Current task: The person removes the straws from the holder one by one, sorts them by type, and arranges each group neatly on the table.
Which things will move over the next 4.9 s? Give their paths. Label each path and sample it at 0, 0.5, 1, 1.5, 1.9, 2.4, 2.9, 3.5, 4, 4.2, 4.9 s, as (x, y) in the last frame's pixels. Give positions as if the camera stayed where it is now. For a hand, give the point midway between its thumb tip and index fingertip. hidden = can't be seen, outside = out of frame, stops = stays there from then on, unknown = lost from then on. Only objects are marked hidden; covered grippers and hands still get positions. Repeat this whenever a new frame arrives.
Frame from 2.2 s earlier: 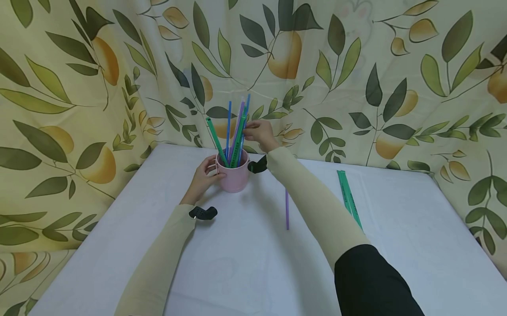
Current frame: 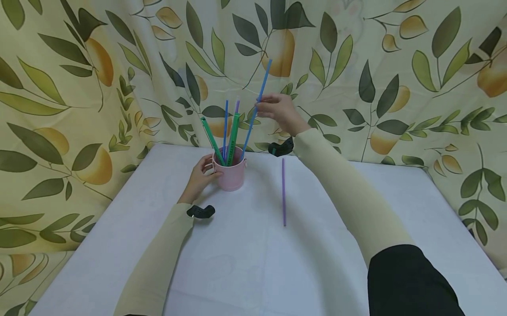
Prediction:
blue straw: (257, 108) (269, 110) (283, 130) (300, 161) (303, 180) (299, 186) (297, 191) stops
right hand: (265, 104) (278, 105) (291, 123) (308, 150) (311, 167) (308, 173) (305, 179) stops

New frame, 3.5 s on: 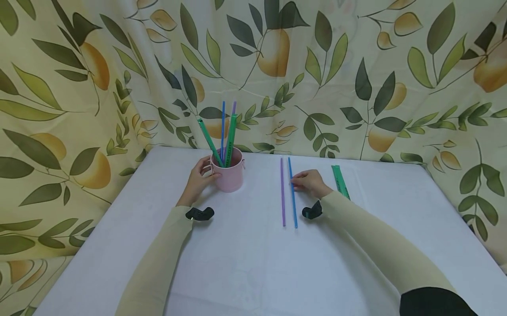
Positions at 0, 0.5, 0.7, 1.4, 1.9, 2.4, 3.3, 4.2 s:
right hand: (301, 180) (300, 179) (301, 179) (303, 177) (300, 172) (289, 156) (258, 132) (238, 139)

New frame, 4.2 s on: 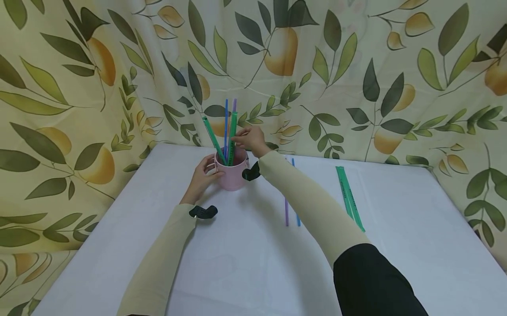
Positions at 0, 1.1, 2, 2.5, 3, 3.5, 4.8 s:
green wrapped straw: (233, 139) (224, 138) (231, 126) (239, 112) (251, 104) (274, 114) (339, 165)
right hand: (243, 138) (234, 143) (240, 122) (248, 106) (261, 97) (282, 107) (345, 153)

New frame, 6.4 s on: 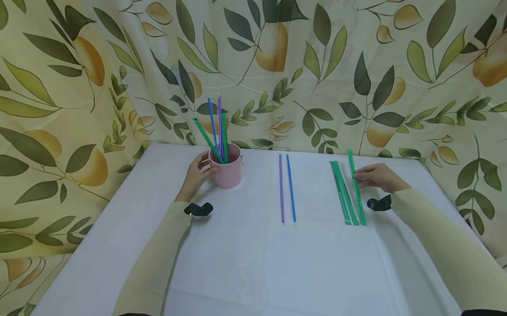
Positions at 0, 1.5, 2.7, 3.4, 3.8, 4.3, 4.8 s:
green wrapped straw: (356, 187) (353, 192) (338, 188) stops
right hand: (362, 175) (360, 181) (353, 151) (319, 134) (299, 124) (273, 121) (252, 123)

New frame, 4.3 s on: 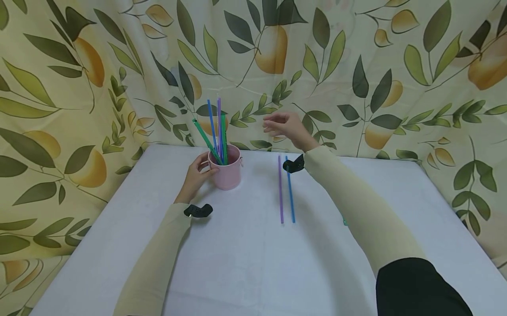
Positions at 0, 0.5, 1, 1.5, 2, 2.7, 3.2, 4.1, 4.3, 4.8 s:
purple straw: (220, 131) (220, 131) (220, 131) (220, 131) (216, 131) (205, 133) (204, 132) (209, 123) (211, 119) (217, 106)
right hand: (273, 122) (251, 125) (239, 128) (230, 128) (226, 130) (215, 134) (214, 136) (218, 123) (219, 116) (225, 97)

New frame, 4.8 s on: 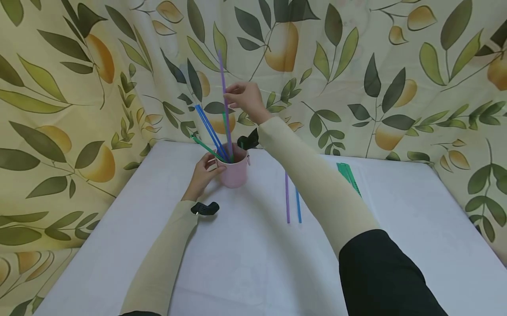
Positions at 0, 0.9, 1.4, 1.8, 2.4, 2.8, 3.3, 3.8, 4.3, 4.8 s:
purple straw: (226, 104) (262, 105) (292, 135) (295, 155) (287, 167) (285, 172) (282, 181) (281, 186) stops
right hand: (234, 95) (270, 99) (299, 122) (302, 140) (296, 154) (295, 159) (292, 167) (291, 172) stops

